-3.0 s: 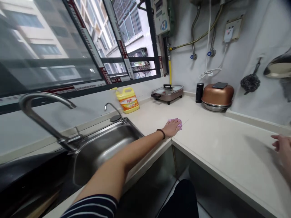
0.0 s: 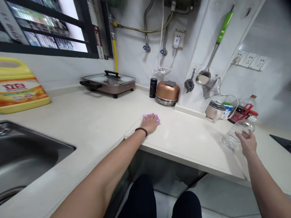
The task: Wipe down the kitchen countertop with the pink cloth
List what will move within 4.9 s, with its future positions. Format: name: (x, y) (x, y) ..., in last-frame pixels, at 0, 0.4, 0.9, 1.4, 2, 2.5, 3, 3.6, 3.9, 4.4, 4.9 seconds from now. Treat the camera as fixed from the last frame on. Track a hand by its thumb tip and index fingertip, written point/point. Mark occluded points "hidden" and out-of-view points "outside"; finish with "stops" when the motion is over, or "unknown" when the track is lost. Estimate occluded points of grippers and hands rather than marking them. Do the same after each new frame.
pink cloth: (154, 119) (154, 119) (154, 119) (155, 120) (199, 136) (163, 113) (200, 122) (176, 117) (152, 115) (180, 131) (210, 154)
clear plastic bottle: (238, 134) (201, 124) (211, 126) (247, 139) stops
left hand: (158, 122)/(158, 118) (159, 122)/(159, 117) (158, 122)/(158, 118) (162, 122)/(160, 117) (205, 141)/(204, 136) (168, 114)/(166, 111) (205, 128)/(203, 122) (181, 120)/(180, 117) (156, 117)/(156, 114) (186, 136)/(185, 130) (216, 164)/(217, 155)
right hand: (235, 131)/(247, 129) (202, 130)/(206, 119) (208, 130)/(217, 119) (248, 141)/(262, 138) (221, 134)/(222, 132) (216, 135)/(214, 137) (215, 135)/(213, 138) (217, 136)/(217, 139) (217, 136)/(216, 139) (219, 135)/(217, 139) (220, 135)/(219, 139)

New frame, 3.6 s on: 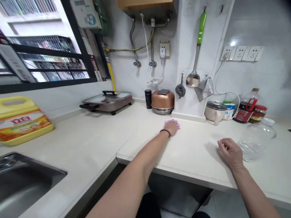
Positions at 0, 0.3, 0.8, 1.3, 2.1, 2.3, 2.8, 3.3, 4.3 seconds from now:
pink cloth: (174, 125) (148, 126) (178, 140) (214, 164) (138, 145) (153, 145) (215, 158) (208, 143) (215, 138)
left hand: (179, 128)/(178, 124) (153, 128)/(153, 124) (184, 146)/(183, 137) (220, 177)/(222, 165) (138, 152)/(145, 143) (155, 152)/(161, 143) (223, 170)/(225, 161) (213, 148)/(215, 144) (220, 143)/(221, 138)
right hand: (219, 141)/(219, 145) (219, 141)/(219, 144) (220, 140)/(220, 144) (222, 140)/(222, 144) (220, 140)/(220, 145) (220, 139)/(220, 144) (221, 139)/(220, 144) (220, 139)/(220, 144) (227, 138)/(221, 141)

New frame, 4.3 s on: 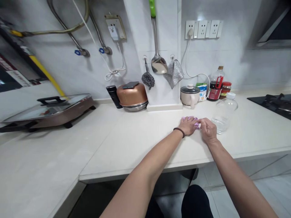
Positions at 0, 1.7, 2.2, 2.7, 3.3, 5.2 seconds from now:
pink cloth: (193, 122) (108, 151) (117, 136) (119, 130) (127, 120) (81, 137)
left hand: (197, 126)/(198, 121) (114, 153)/(118, 142) (121, 136)/(123, 130) (123, 129)/(125, 124) (134, 120)/(133, 117) (90, 133)/(87, 131)
right hand: (201, 120)/(197, 125) outside/(208, 197) unknown

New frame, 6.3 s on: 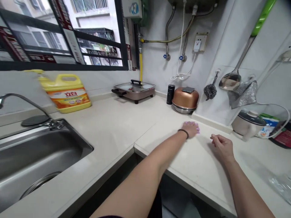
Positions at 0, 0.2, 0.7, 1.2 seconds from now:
pink cloth: (194, 127) (168, 116) (148, 118) (205, 157)
left hand: (200, 131)/(199, 130) (173, 119)/(172, 118) (152, 120)/(151, 117) (214, 169)/(214, 158)

